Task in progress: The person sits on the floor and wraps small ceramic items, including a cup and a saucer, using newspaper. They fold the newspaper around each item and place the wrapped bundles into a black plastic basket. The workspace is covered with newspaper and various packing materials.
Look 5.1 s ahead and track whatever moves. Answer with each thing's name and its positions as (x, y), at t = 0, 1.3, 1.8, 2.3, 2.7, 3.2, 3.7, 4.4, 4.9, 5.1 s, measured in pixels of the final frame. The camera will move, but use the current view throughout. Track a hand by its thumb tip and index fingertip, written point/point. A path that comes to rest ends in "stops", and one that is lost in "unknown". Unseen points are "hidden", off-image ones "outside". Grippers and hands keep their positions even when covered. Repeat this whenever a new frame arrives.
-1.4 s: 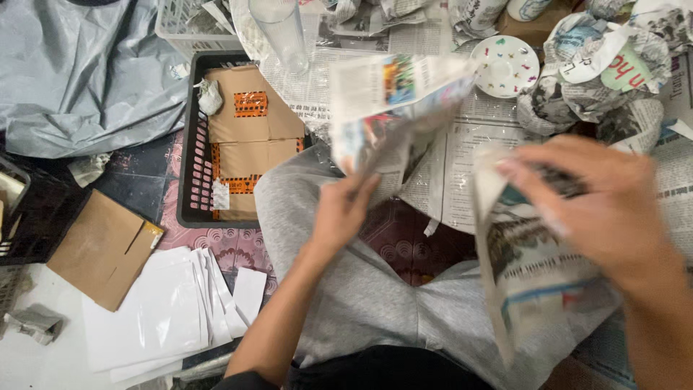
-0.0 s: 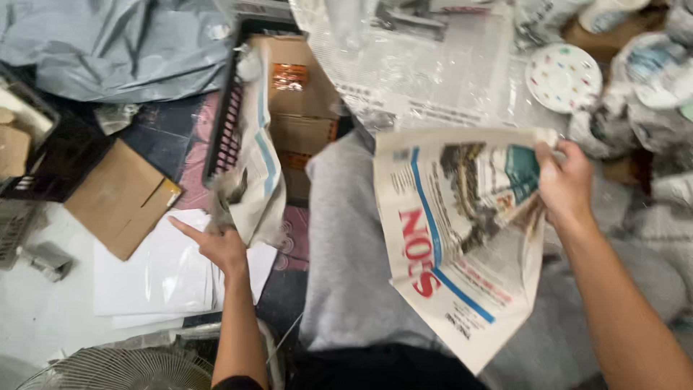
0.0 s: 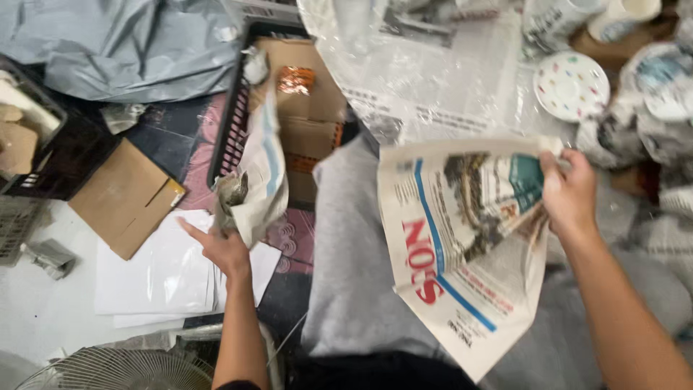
torn newspaper sheet with colour photos: (258, 173) (261, 163) (410, 174) (504, 275) (468, 244) (327, 168) (278, 151) (300, 179) (302, 130) (309, 118)
Sai Gon front-page newspaper sheet: (471, 238) (489, 143) stops
left hand: (228, 229)/(182, 218) (253, 226)/(232, 213) (288, 277)/(306, 250) (439, 300)/(456, 257) (418, 264)/(411, 230) (290, 189)/(291, 173) (255, 187)/(244, 174) (252, 198)/(259, 185) (290, 181)/(288, 162) (314, 175)/(296, 146)
right hand: (543, 153)/(546, 153) (326, 180)/(330, 106) (434, 189)/(419, 140) (527, 296)/(515, 252) (486, 257)/(482, 219) (333, 147)/(328, 124) (303, 127)/(293, 113) (312, 123)/(304, 127) (289, 101)/(304, 107) (308, 120)/(312, 82)

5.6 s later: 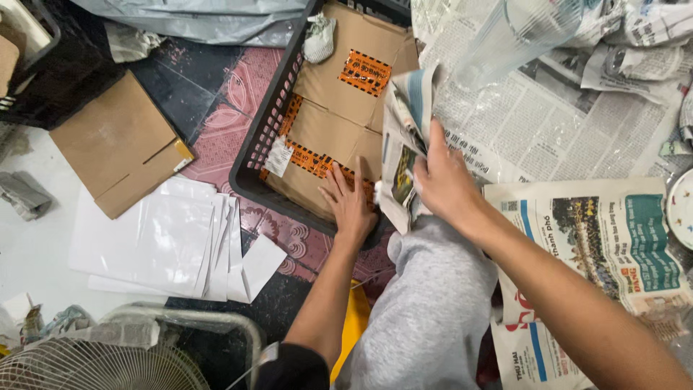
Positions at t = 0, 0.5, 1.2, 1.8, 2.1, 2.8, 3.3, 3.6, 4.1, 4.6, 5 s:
torn newspaper sheet with colour photos: (405, 146) (430, 176) (420, 204) (370, 191) (368, 191) (399, 197) hidden hidden hidden hidden hidden
Sai Gon front-page newspaper sheet: (585, 255) (585, 255) (585, 255) (585, 255) (585, 255) (585, 255) (539, 284) (520, 276) (505, 247) stops
flattened cardboard with orange tape: (338, 119) (338, 127) (331, 129) (321, 119) (325, 119) (345, 140) stops
left hand: (372, 208)/(354, 159) (359, 200)/(370, 189) (362, 202)/(358, 165) (310, 188)/(307, 160) (325, 193)/(326, 163) (371, 193)/(362, 176) (505, 322)/(497, 292) (460, 277)/(462, 263) (449, 247)/(456, 242) (446, 243)/(450, 226) (565, 317)/(589, 281)
right hand: (418, 154)/(429, 114) (461, 169)/(482, 118) (441, 196)/(443, 159) (386, 193)/(385, 187) (378, 191)/(380, 185) (509, 279)/(512, 248) (609, 300)/(662, 280) (603, 323)/(656, 301) (586, 343)/(583, 329) (606, 344)/(614, 331) (589, 333)/(597, 322)

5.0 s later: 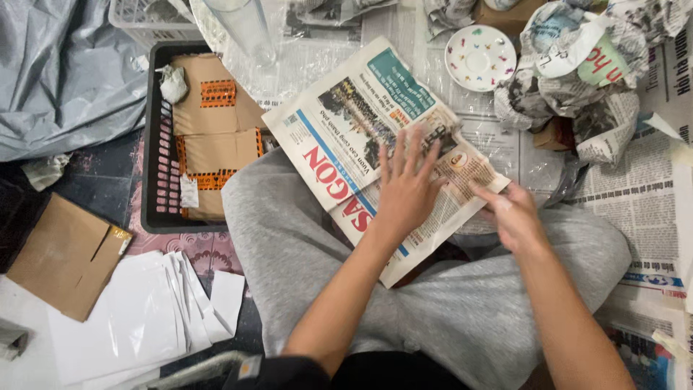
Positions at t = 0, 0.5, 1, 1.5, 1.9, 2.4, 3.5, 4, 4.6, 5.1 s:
Sai Gon front-page newspaper sheet: (379, 157) (381, 152) (389, 155) (390, 144) (393, 139) (390, 137) stops
left hand: (436, 180)/(429, 141) (404, 154)/(397, 125) (400, 240)/(416, 202) (398, 240)/(404, 236) (396, 225)/(398, 219) (398, 217)/(400, 213) (411, 227)/(421, 218) stops
right hand: (474, 187)/(485, 178) (474, 196)/(478, 191) (505, 166)/(523, 149) (508, 163)/(520, 150) (505, 159)/(523, 144) (442, 212)/(442, 192) (438, 225)/(434, 210) (434, 227)/(429, 213) stops

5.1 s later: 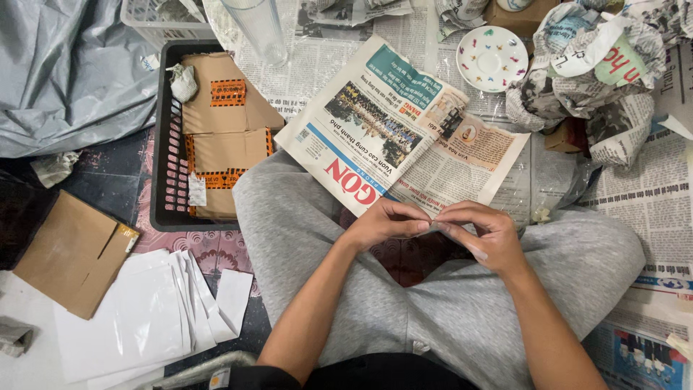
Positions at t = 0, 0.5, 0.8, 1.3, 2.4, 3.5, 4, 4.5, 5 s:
Sai Gon front-page newspaper sheet: (401, 135) (401, 135) (399, 137) (402, 139) (416, 159) (444, 160) (367, 153) (389, 192) (399, 213)
left hand: (424, 226)/(430, 224) (425, 220)/(429, 221) (427, 222)/(433, 218) (424, 238)/(428, 234) (315, 156)/(283, 124) (387, 187)/(374, 175) (185, 187)/(187, 179) (168, 265)/(159, 267) (189, 242)/(193, 237)
right hand: (444, 230)/(440, 219) (443, 229)/(440, 218) (450, 225)/(446, 213) (447, 229)/(437, 216) (398, 201)/(405, 168) (397, 171)/(393, 162) (503, 161)/(515, 136) (589, 226)/(593, 216) (598, 318)/(631, 291)

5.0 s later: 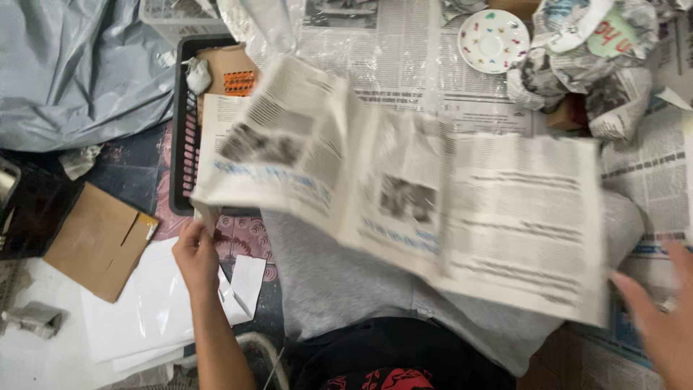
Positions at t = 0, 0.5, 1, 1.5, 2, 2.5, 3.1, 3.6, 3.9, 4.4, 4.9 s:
Sai Gon front-page newspaper sheet: (406, 195) (370, 142) (441, 186) (447, 181) (475, 178) (469, 185) (493, 200) (524, 234) (517, 240) (519, 243) (532, 249)
newspaper half with blue headline: hidden hidden hidden hidden hidden hidden hidden (322, 148) (335, 153) (334, 156) (326, 145)
left hand: (207, 224)/(211, 219) (211, 246)/(217, 235) (218, 224)/(222, 217) (280, 199)/(217, 179) (367, 163)/(351, 114) (414, 148)/(418, 119) (402, 136)/(426, 109) (411, 134)/(425, 107) (415, 140)/(423, 116) (414, 151)/(418, 128) (418, 152)/(421, 125)
right hand: (604, 288)/(637, 262) (423, 213)/(404, 166) (624, 301)/(586, 270) (536, 260)/(528, 242) (476, 251)/(502, 232) (431, 121)/(441, 102) (433, 115)/(441, 115) (443, 123)/(454, 122) (453, 128)/(462, 125) (475, 141)/(487, 131) (504, 158)/(508, 140)

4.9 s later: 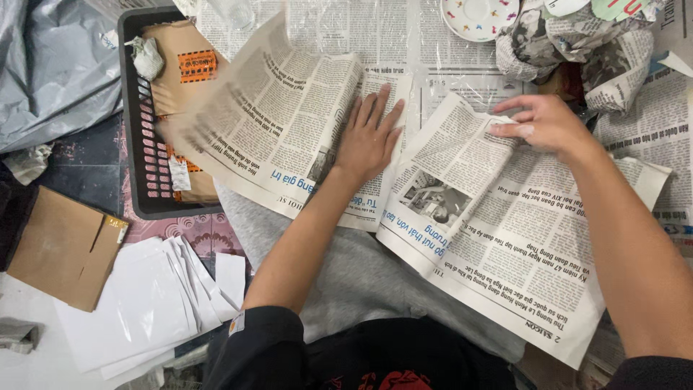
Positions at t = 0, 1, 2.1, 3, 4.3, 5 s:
Sai Gon front-page newspaper sheet: (520, 227) (522, 221) (536, 199) (530, 187) (402, 117) (402, 117)
newspaper half with blue headline: (298, 130) (294, 119) (323, 102) (337, 96) (209, 110) (301, 158)
left hand: (399, 131)/(400, 101) (402, 153)/(396, 113) (397, 158)/(394, 120) (345, 216)/(339, 137) (217, 168)/(187, 137) (238, 197)/(245, 177)
right hand: (490, 133)/(494, 112) (537, 159)/(535, 125) (588, 167)/(593, 135) (620, 126)/(621, 117) (343, 110)/(343, 71) (325, 138)/(319, 133)

